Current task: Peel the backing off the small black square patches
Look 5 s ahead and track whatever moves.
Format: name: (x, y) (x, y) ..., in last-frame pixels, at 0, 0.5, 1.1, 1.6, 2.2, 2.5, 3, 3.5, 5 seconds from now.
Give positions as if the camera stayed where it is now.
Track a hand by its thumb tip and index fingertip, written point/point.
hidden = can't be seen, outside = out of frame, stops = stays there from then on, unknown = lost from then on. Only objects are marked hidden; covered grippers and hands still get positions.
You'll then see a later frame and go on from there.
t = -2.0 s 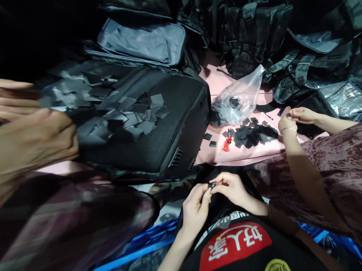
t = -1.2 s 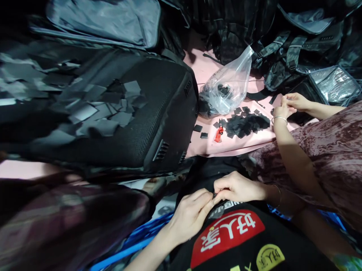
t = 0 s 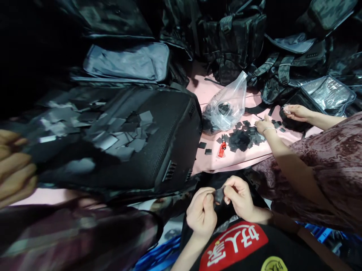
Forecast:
small black square patch: (219, 195) (214, 184) (214, 182) (210, 174) (190, 185) (195, 181) (209, 187) hidden hidden
small black square patch: hidden hidden hidden hidden hidden hidden hidden (184, 214) (191, 199)
left hand: (208, 197)/(217, 200) (208, 192)/(212, 184) (206, 185)/(207, 190) (206, 186)/(208, 187) (181, 191)/(182, 187) (189, 187)/(189, 184) (207, 189)/(208, 200) (179, 192)/(187, 212) (192, 190)/(191, 200)
right hand: (222, 189)/(225, 197) (217, 184)/(216, 181) (217, 173)/(214, 179) (215, 148)/(218, 161) (198, 191)/(193, 194) (203, 180)/(199, 189) (208, 189)/(217, 198) (239, 158)/(233, 172) unknown

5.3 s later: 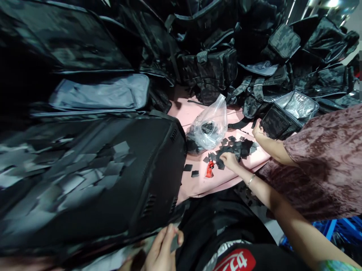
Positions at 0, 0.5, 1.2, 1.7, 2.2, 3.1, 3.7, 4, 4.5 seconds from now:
small black square patch: (175, 242) (190, 216) (197, 213) (187, 231) (197, 217) (195, 219) (193, 221) (193, 224) (194, 227)
small black square patch: hidden hidden hidden hidden hidden (179, 222) (188, 230) (173, 236) (178, 237)
left hand: (175, 225)/(176, 234) (183, 211)/(188, 215) (166, 238)/(167, 240) (176, 244)/(179, 228) (156, 258)/(155, 255) (180, 223)/(180, 218) (187, 225)/(187, 218) (173, 236)/(171, 225) (176, 235)/(176, 227)
right hand: (216, 159)/(217, 160) (185, 224)/(187, 218) (196, 214)/(194, 210) (179, 241)/(182, 241) (189, 216)/(191, 223) unknown

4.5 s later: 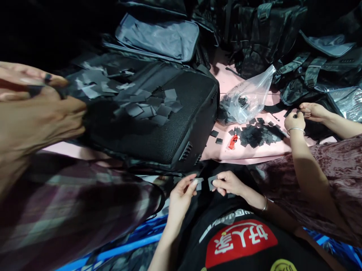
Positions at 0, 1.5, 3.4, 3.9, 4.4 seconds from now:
small black square patch: (213, 182) (203, 185) hidden hidden hidden
small black square patch: hidden hidden hidden (225, 182) (220, 176)
left hand: (199, 182)/(198, 176) (177, 193)/(180, 188) (177, 193)/(174, 197) (211, 173)/(212, 175) (174, 206)/(171, 208)
right hand: (209, 183)/(210, 190) (203, 185)/(211, 189) (246, 143)/(242, 146) (224, 175)/(215, 183) (218, 175)/(224, 187)

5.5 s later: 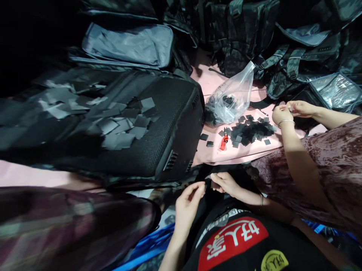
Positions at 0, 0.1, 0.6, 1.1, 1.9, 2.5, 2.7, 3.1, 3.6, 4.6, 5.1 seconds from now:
small black square patch: hidden hidden (189, 185) (187, 189) (197, 191) (197, 191) (191, 191) (177, 194) (191, 192) (192, 187) (228, 134)
small black square patch: (209, 183) (213, 185) (212, 176) (213, 177) hidden hidden hidden hidden hidden hidden (235, 168)
left hand: (205, 187)/(205, 185) (209, 188)/(208, 187) (189, 188)/(184, 185) (190, 191)/(187, 190) (197, 196)/(196, 196) (195, 198)/(195, 197) (188, 201)/(186, 202) (176, 204)/(173, 206) (187, 204)/(188, 203) (189, 196)/(186, 191) (234, 131)/(230, 138)
right hand: (209, 175)/(214, 189) (209, 176)/(214, 189) (212, 177)/(212, 182) (211, 175)/(214, 183) (210, 170)/(209, 174) (195, 184)/(196, 187) (194, 177)/(195, 181) (189, 182)/(190, 186) (190, 178)/(193, 182) (199, 170)/(189, 183) (235, 160)/(231, 166)

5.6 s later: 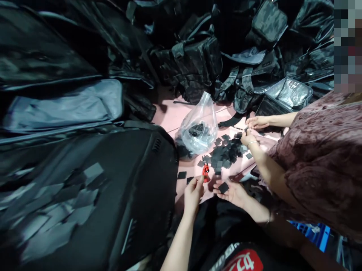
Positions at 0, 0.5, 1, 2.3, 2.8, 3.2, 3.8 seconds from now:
small black square patch: (223, 187) (196, 218) (186, 232) (179, 230) (180, 233) (185, 233) (182, 230)
right hand: (226, 180)/(218, 183) (205, 212)/(199, 216) (183, 231)/(177, 230) (189, 226)/(187, 221) (189, 228)/(185, 224) (187, 225)/(187, 229) (189, 228)/(186, 224)

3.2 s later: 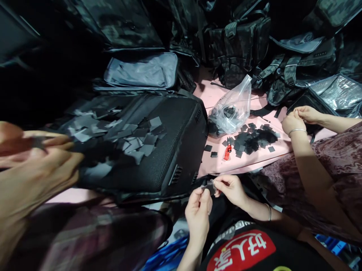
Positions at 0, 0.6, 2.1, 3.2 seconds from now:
small black square patch: (210, 188) (208, 185) (204, 176) hidden
left hand: (207, 191)/(205, 193) (207, 189)/(205, 192) (204, 178)/(201, 181) (241, 144)/(237, 147)
right hand: (213, 182)/(211, 186) (214, 185)/(212, 182) (224, 180)/(228, 183) (257, 174)/(258, 181)

